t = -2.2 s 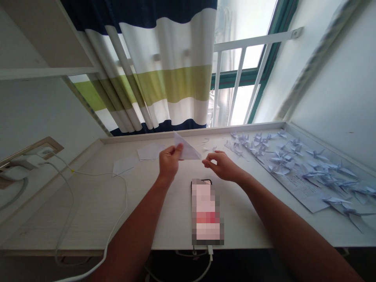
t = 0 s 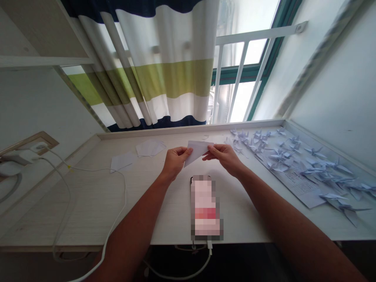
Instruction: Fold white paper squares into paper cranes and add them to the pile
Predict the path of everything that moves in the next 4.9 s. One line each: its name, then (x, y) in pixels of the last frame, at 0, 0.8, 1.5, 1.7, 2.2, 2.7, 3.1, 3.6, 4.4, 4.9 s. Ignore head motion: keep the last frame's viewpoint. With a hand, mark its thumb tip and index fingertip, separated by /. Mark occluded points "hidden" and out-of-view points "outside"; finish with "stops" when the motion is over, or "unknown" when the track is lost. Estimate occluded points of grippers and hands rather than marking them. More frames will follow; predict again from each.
white folded paper sheet: (196, 150) (200, 160) (194, 161) (194, 161) (193, 160) (195, 161) (193, 158) (191, 155) stops
left hand: (195, 147)/(194, 151) (197, 167)/(201, 160) (196, 172)/(199, 165) (196, 172)/(199, 166) (197, 171)/(199, 167) (196, 170)/(199, 168) (196, 171)/(200, 168) (193, 169)/(198, 168) stops
right hand: (208, 143)/(203, 150) (204, 158)/(205, 160) (202, 165)/(199, 165) (202, 165)/(199, 166) (202, 165)/(199, 168) (200, 164)/(199, 166) (201, 166)/(200, 167) (201, 166)/(199, 169) (201, 164)/(200, 167) (199, 160)/(199, 164)

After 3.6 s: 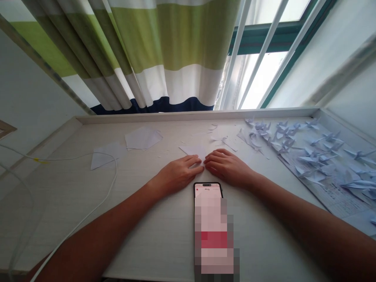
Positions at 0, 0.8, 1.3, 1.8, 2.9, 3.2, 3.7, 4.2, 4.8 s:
left hand: (197, 172)/(204, 169) (196, 173)/(205, 167) (196, 173)/(204, 166) (197, 171)/(204, 165) (197, 172)/(204, 164) (196, 171)/(205, 164) (198, 170)/(205, 158) stops
right hand: (208, 167)/(204, 170) (208, 165)/(206, 169) (206, 159)/(205, 163) (206, 158)/(205, 162) (206, 157)/(206, 160) (204, 154)/(204, 157) (205, 154)/(205, 157) (205, 155)/(205, 157) (204, 150)/(204, 153)

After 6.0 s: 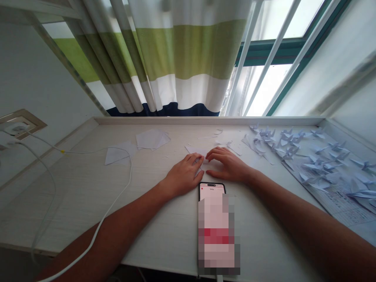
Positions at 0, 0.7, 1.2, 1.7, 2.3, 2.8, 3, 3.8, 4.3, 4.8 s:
white folded paper sheet: (199, 152) (200, 153) (198, 151) (198, 151) (198, 151) (200, 155) (200, 155) (197, 157) (201, 152) (213, 159)
narrow white paper strip: hidden hidden hidden (207, 153) (210, 146) (210, 150) (208, 152) (224, 134) hidden hidden
left hand: (204, 171)/(206, 158) (204, 171)/(204, 158) (203, 170)/(205, 155) (204, 170)/(205, 156) (204, 170)/(206, 157) (208, 168)/(207, 151) (208, 168)/(206, 152) (209, 167)/(205, 152) (193, 149)/(194, 153) (212, 160)/(209, 158)
right hand: (208, 170)/(207, 164) (208, 168)/(206, 170) (209, 156)/(210, 160) (210, 149)/(210, 152) (216, 140)/(215, 144) (211, 146)/(213, 147) (207, 156)/(209, 152) (223, 132)/(224, 136) (219, 155)/(214, 147) (213, 153)/(215, 156)

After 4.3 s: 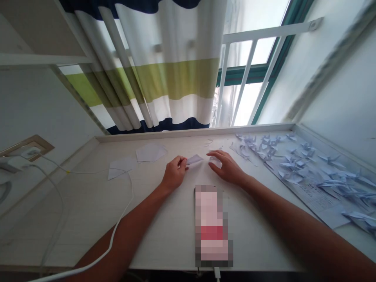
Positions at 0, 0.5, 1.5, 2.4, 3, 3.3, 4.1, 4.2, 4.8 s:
white folded paper sheet: (194, 161) (203, 165) (197, 158) (203, 168) (199, 160) (202, 162) (202, 169) (203, 166) (210, 178)
left hand: (187, 158)/(188, 161) (202, 166)/(201, 165) (193, 159)/(190, 161) (198, 167)/(199, 165) (194, 160)/(189, 162) (194, 160)/(196, 163) (198, 166)/(197, 156) (204, 170)/(201, 164) (210, 179)/(209, 179)
right hand: (209, 162)/(205, 155) (203, 160)/(206, 162) (208, 155)/(204, 158) (207, 163)/(205, 157) (205, 160)/(204, 162) (209, 166)/(206, 165) (204, 168)/(204, 168) (205, 165)/(206, 165) (206, 164)/(206, 168)

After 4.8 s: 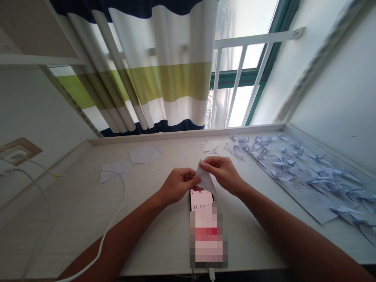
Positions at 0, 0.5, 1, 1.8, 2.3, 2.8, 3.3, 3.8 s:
white folded paper sheet: (204, 177) (203, 173) (200, 169) (192, 160) (194, 161) (192, 162) (190, 162) (192, 167)
left hand: (203, 179)/(203, 179) (202, 174)/(200, 177) (199, 169)/(198, 174) (189, 159)/(189, 165) (192, 163)/(188, 169) (190, 163)/(186, 172) (187, 158)/(186, 161) (190, 163)/(188, 162)
right hand: (200, 163)/(200, 167) (201, 158)/(201, 167) (198, 161)/(203, 173) (195, 168)/(206, 184) (195, 176)/(192, 159) (198, 170)/(194, 161) stops

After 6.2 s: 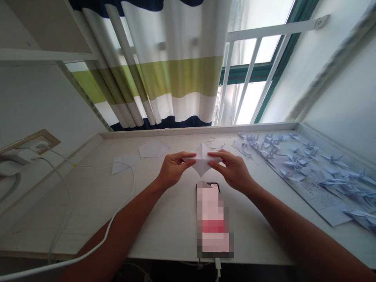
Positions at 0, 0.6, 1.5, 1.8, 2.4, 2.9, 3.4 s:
white folded paper sheet: (202, 161) (201, 169) (202, 164) (202, 168) stops
left hand: (197, 161)/(197, 154) (200, 164)/(200, 162) (202, 166)/(203, 164) (199, 164)/(198, 166) (204, 167)/(203, 163) (204, 167)/(203, 164) (200, 163)/(200, 160)
right hand: (208, 162)/(205, 153) (204, 167)/(204, 167) (204, 167)/(203, 165) (205, 167)/(205, 167) (203, 166)/(204, 161) (203, 165)/(203, 167) (205, 163)/(204, 164)

